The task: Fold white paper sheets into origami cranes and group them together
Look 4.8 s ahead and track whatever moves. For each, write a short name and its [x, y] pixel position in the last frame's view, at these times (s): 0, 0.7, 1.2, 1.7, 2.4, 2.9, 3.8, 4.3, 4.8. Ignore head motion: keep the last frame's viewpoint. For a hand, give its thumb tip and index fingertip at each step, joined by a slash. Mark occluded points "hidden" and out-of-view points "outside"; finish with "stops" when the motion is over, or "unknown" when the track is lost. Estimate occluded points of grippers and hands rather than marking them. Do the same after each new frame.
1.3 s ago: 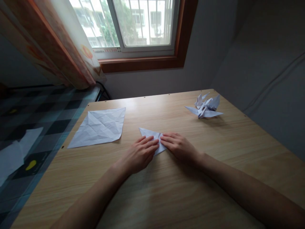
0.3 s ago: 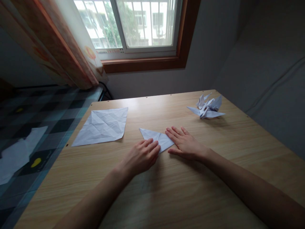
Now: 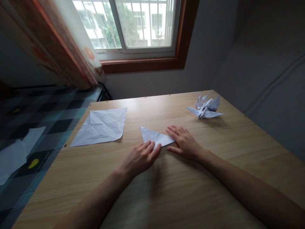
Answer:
folded white origami paper: [158, 137] [155, 133] [149, 130] [147, 130] [166, 145] [167, 145] [160, 143] [160, 143] [169, 139]
left hand: [156, 152]/[160, 148] [146, 136]/[143, 132] [145, 135]/[141, 131] [144, 134]/[140, 132] [155, 142]/[152, 138] [152, 139]/[150, 134] [169, 157]/[160, 130] [169, 157]/[159, 130] [169, 161]/[168, 137]
right hand: [167, 148]/[165, 132] [174, 144]/[166, 132] [163, 149]/[166, 155] [163, 147]/[166, 154] [166, 141]/[167, 146] [168, 137]/[171, 142] [161, 150]/[162, 135] [160, 150]/[160, 134] [167, 142]/[171, 133]

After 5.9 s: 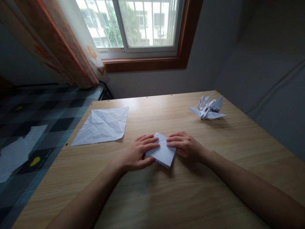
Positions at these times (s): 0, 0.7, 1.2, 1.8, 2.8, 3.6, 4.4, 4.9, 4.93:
folded white origami paper: [163, 150] [159, 149] [162, 150] [160, 142] [161, 141] stops
left hand: [153, 159]/[161, 147] [161, 157]/[161, 137] [160, 159]/[158, 137] [161, 158]/[152, 137] [156, 150]/[157, 152] [158, 145]/[157, 145] stops
right hand: [176, 148]/[167, 147] [163, 162]/[161, 142] [167, 168]/[171, 143] [166, 161]/[162, 148] [169, 154]/[169, 152] [169, 145]/[172, 148] stops

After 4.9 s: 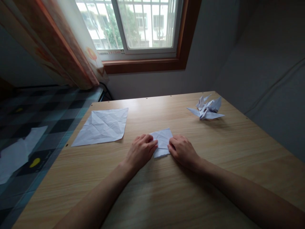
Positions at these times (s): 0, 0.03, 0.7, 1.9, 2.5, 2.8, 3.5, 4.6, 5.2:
left hand: [157, 145]/[158, 144] [157, 145]/[158, 144] [153, 143]/[157, 142] [162, 159]/[162, 142] [163, 157]/[162, 143] [165, 159]/[162, 143] [165, 161]/[166, 144] [162, 155]/[160, 142] [158, 152]/[158, 142]
right hand: [169, 145]/[170, 148] [169, 145]/[170, 148] [183, 139]/[175, 131] [172, 145]/[169, 147] [167, 142]/[166, 140] [167, 139]/[166, 137] [170, 141]/[170, 143] [164, 154]/[163, 139] [164, 154]/[162, 136]

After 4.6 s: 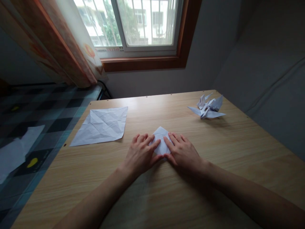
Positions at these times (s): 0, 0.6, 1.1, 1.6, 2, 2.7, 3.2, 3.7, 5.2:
left hand: [163, 155]/[161, 142] [158, 152]/[159, 141] [157, 152]/[157, 132] [157, 152]/[156, 139] [159, 155]/[156, 137] [157, 150]/[156, 141] [155, 147]/[153, 139] [149, 145]/[148, 148] [156, 161]/[164, 155]
right hand: [165, 154]/[164, 138] [165, 153]/[163, 135] [164, 159]/[162, 133] [167, 148]/[165, 136] [174, 151]/[167, 143] [172, 145]/[169, 144] [174, 142]/[169, 144] [159, 157]/[157, 149] [157, 161]/[154, 148]

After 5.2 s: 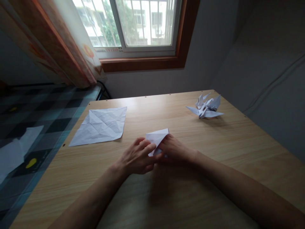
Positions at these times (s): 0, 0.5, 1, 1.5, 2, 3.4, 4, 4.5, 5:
folded white origami paper: [157, 139] [160, 141] [160, 141] [160, 142] [157, 141] [157, 140] [157, 143] [158, 144] [164, 145]
left hand: [154, 160]/[163, 154] [153, 147]/[154, 148] [156, 150]/[155, 148] [155, 147]/[161, 137] [150, 143]/[148, 125] [153, 138]/[152, 129] [154, 134]/[154, 136] [155, 134]/[156, 135] [156, 139]/[157, 138]
right hand: [156, 160]/[153, 148] [164, 155]/[163, 148] [165, 156]/[167, 154] [164, 157]/[164, 154] [164, 157]/[162, 155] [163, 158]/[161, 154] [163, 159]/[160, 155] [163, 151]/[168, 149] [168, 138]/[167, 140]

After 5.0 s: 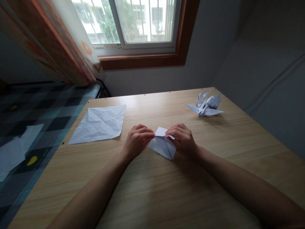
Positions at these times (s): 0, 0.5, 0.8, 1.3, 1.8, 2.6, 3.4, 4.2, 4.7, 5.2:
folded white origami paper: [163, 143] [161, 145] [161, 145] [161, 143] [162, 135] stops
left hand: [155, 137]/[156, 137] [156, 138]/[157, 138] [155, 136]/[156, 137] [154, 135]/[153, 138] [155, 141]/[160, 139] [159, 145]/[163, 142] [160, 149]/[162, 142] [159, 145]/[163, 144] [158, 146]/[162, 145] [160, 150]/[163, 147]
right hand: [167, 136]/[166, 139] [164, 144]/[162, 144] [167, 142]/[165, 140] [168, 132]/[174, 139] [171, 132]/[173, 129] [175, 143]/[168, 134] [172, 140]/[171, 141] [165, 142]/[162, 142] [170, 131]/[172, 131] [167, 130]/[169, 125]

